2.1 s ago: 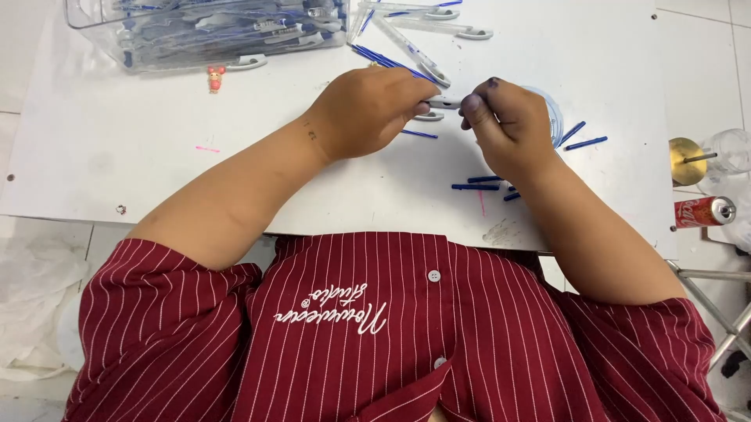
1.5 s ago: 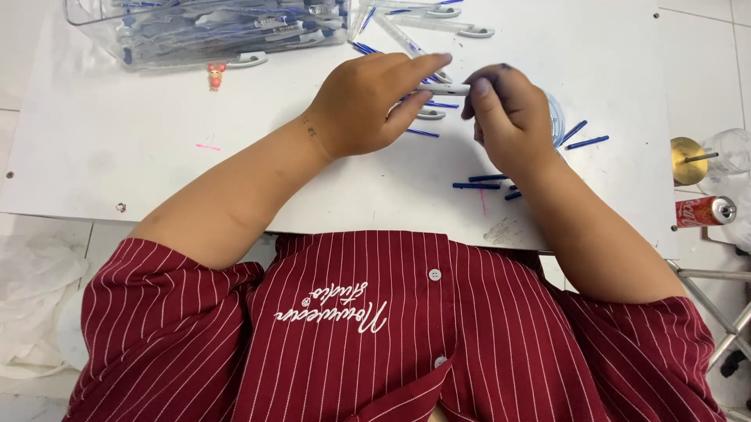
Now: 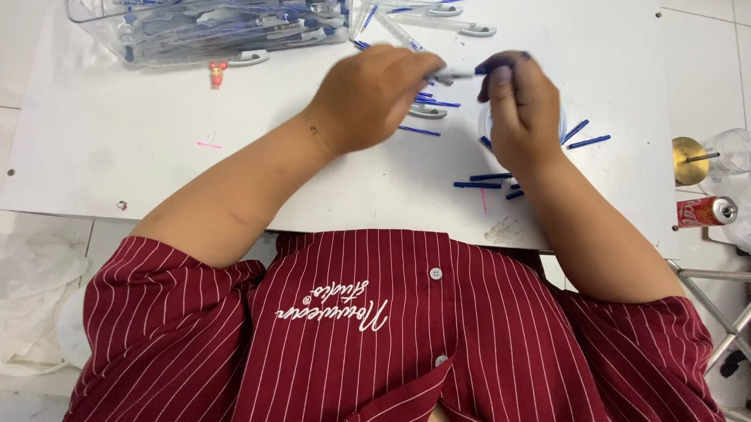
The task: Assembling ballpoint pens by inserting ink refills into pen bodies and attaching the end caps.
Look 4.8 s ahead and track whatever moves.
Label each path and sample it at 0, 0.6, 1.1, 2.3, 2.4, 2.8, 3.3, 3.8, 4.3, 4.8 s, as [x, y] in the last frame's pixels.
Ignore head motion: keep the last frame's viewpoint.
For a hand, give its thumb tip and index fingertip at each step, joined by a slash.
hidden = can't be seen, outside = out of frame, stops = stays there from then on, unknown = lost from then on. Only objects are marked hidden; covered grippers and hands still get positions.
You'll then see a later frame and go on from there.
clear pen with grey clip: [413, 110] [413, 110] [400, 103] [406, 85] [405, 85] [401, 92] [402, 94] [406, 80] [403, 99] [415, 74]
small round light blue container: [521, 122] [521, 122] [521, 122] [531, 122] [529, 120] [500, 102] [498, 96] stops
left hand: [418, 79]/[435, 72] [398, 77]/[407, 60] [389, 91]/[390, 98] [397, 99]/[391, 89] [394, 95]/[395, 86] [390, 93]/[394, 93] [403, 101]/[414, 75] [393, 86]/[408, 77] [415, 112]/[416, 92] [418, 83]/[416, 69]
right hand: [500, 70]/[480, 72] [505, 62]/[509, 43] [506, 67]/[503, 66] [519, 119]/[530, 104] [507, 113]/[524, 102] [500, 96]/[491, 87] [479, 97]/[476, 89] [490, 112]/[475, 95] [490, 94]/[487, 83] [484, 83]/[491, 75]

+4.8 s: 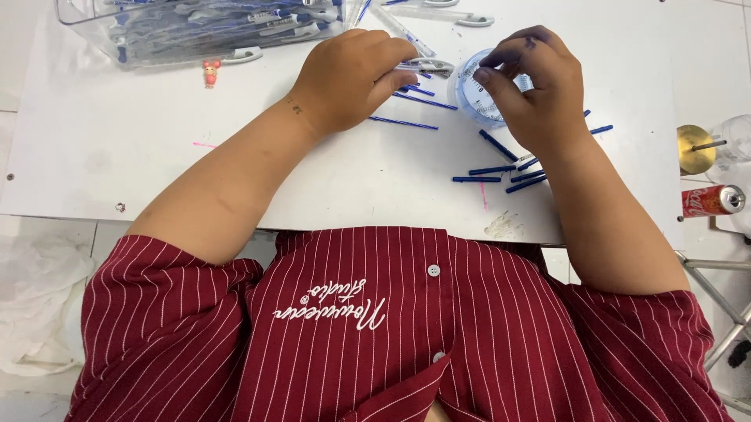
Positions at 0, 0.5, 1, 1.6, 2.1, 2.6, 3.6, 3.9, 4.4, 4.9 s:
clear pen with grey clip: [405, 66] [409, 68] [406, 64] [401, 63] [407, 69] [406, 68] [400, 53] [400, 52] [395, 30] [394, 30]
thin blue ink refill: [415, 100] [415, 100] [415, 100] [415, 100] [415, 100] [415, 100] [415, 100] [405, 97] [457, 53] [479, 27]
left hand: [412, 75]/[409, 60] [416, 78]/[409, 68] [412, 75]/[405, 62] [407, 74]/[399, 65] [411, 79]/[402, 71] [411, 78]/[401, 71] [403, 63]/[395, 54] [401, 63]/[390, 57] [384, 40]/[397, 24] [381, 39]/[394, 25]
right hand: [480, 73]/[486, 64] [482, 66]/[486, 61] [495, 69]/[496, 57] [505, 67]/[485, 64] [479, 74]/[463, 69] [478, 73]/[464, 66] [451, 92]/[447, 83] [444, 103]/[441, 97] [506, 55]/[492, 57] [539, 29]/[528, 30]

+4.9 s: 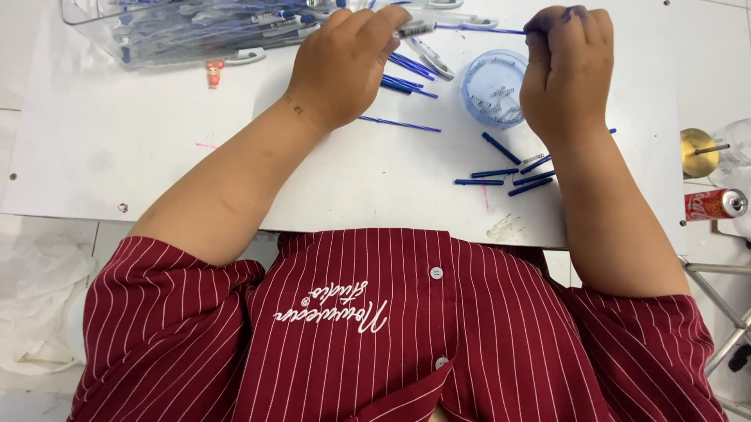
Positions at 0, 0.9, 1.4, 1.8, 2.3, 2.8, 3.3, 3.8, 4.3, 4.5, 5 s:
clear pen with grey clip: [399, 32] [399, 24] [384, 12] [421, 76] [421, 81] [424, 89] [420, 84] [425, 83] [419, 73] [392, 7] hidden
thin blue ink refill: [485, 29] [438, 10] hidden hidden hidden hidden hidden hidden hidden hidden hidden
dark blue pen end cap: [501, 148] [494, 143] [467, 110] [475, 87] [480, 87] [466, 93] [466, 86] [469, 80] [472, 73] hidden hidden
left hand: [386, 41]/[399, 27] [390, 30]/[381, 43] [385, 24]/[397, 2] [423, 82]/[428, 71] [423, 91]/[429, 76] [425, 98]/[429, 84] [423, 94]/[424, 79] [429, 92]/[416, 80] [424, 83]/[417, 67] [390, 15]/outside [389, 46]/[395, 17]
right hand: [544, 32]/[533, 32] [498, 145]/[504, 138] [470, 122]/[471, 106] [485, 92]/[475, 81] [479, 90]/[474, 81] [462, 102]/[465, 73] [472, 94]/[477, 86] [484, 76]/[472, 104] [484, 84]/[483, 76] [531, 46]/[533, 40] [522, 44]/[527, 28]

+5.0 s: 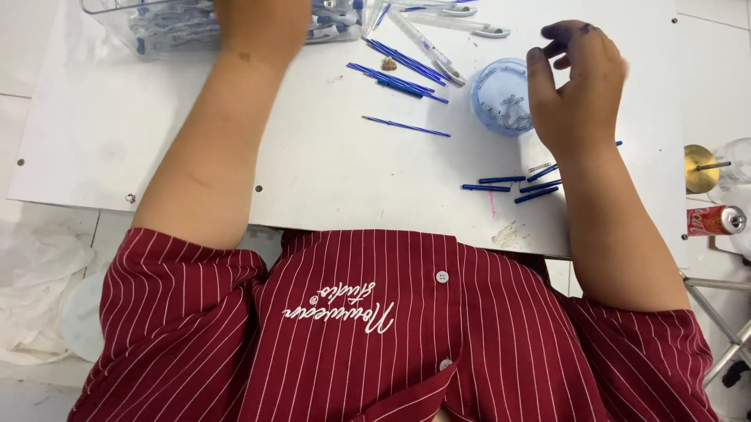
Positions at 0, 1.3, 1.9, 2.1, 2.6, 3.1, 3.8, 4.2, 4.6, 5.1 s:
clear pen with grey clip: [426, 47] [426, 47] [426, 47] [452, 59] [445, 85] [468, 62] [465, 65] [464, 67] [457, 69] [437, 87]
dark blue pen end cap: [400, 87] [431, 85] [439, 100] stops
left hand: [406, 51]/[415, 23] [408, 87]/[408, 80] [441, 88]/[457, 50] [438, 87]/[444, 52] [429, 81]/[431, 87] [427, 57]/[449, 58] [420, 61]/[447, 63] [420, 65]/[448, 65] [431, 80]/[439, 73] [413, 93]/[414, 87]
right hand: [538, 56]/[543, 41] [503, 114]/[489, 103] [488, 110]/[482, 93] [488, 110]/[489, 100] [502, 83]/[502, 76] [523, 77]/[518, 69] [522, 77]/[516, 70] [520, 79]/[518, 69] [472, 98]/[478, 77] [458, 117]/[453, 106]

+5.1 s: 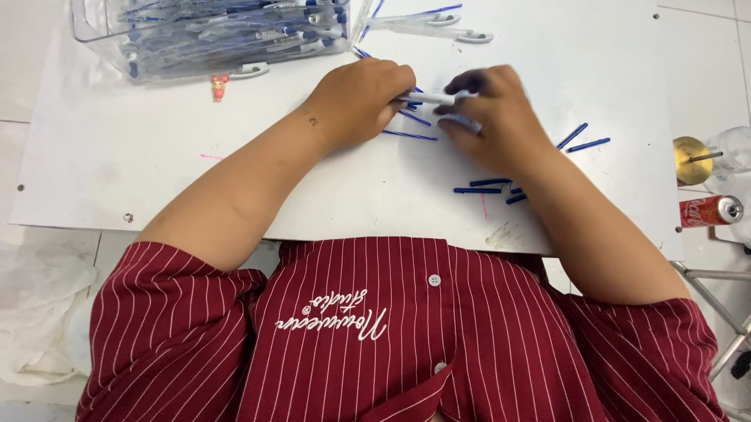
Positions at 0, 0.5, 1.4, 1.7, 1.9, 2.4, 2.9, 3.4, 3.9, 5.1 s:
clear pen with grey clip: [408, 96] [398, 92] [389, 41] [390, 49] [393, 66] [397, 95] [395, 97] [401, 81] [418, 94] [413, 73]
thin blue ink refill: [397, 132] [393, 135] [480, 38] [479, 47] [481, 58] [441, 104] [440, 104] [451, 76] [466, 83] [461, 55]
dark blue pen end cap: [405, 109] [405, 109] [405, 109] [405, 109] [405, 109] [405, 109] [405, 109] [425, 107] [445, 106] [501, 57]
left hand: [398, 101]/[398, 95] [387, 93]/[391, 92] [387, 54]/[384, 42] [385, 58]/[381, 50] [389, 72]/[381, 64] [386, 99]/[394, 92] [386, 100]/[390, 93] [393, 87]/[397, 76] [420, 105]/[412, 95] [416, 83]/[422, 80]
right hand: [442, 122]/[437, 112] [433, 135]/[433, 130] [540, 54]/[529, 51] [541, 47]/[532, 48] [537, 49]/[529, 51] [498, 78]/[503, 42] [502, 71]/[501, 51] [505, 68]/[504, 58] [456, 107]/[454, 97] [546, 56]/[540, 56]

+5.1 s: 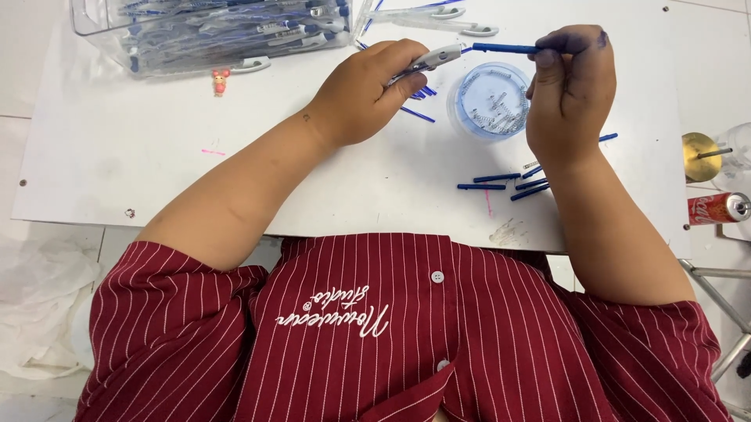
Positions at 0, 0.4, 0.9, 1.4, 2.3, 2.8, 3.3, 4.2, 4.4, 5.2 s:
clear pen with grey clip: [415, 67] [416, 78] [420, 95] [426, 99] [421, 80] [418, 85] [418, 83] [425, 94] [427, 96] hidden
dark blue pen end cap: [505, 48] [490, 67] [465, 95] [475, 99] [473, 79] [471, 83] [475, 78] [475, 95] [477, 96] hidden
left hand: [418, 77]/[425, 75] [420, 89]/[423, 82] [426, 105]/[424, 100] [427, 105]/[422, 105] [427, 92]/[419, 85] [425, 93]/[422, 89] [425, 92]/[427, 85] [427, 102]/[419, 102] [428, 102]/[428, 98] [399, 55]/[408, 19]
right hand: [551, 50]/[546, 49] [528, 63]/[520, 60] [473, 92]/[475, 97] [479, 71]/[479, 127] [486, 70]/[470, 97] [481, 69]/[476, 90] [483, 84]/[479, 71] [486, 82]/[478, 115] [487, 80]/[486, 118] [531, 49]/[534, 45]

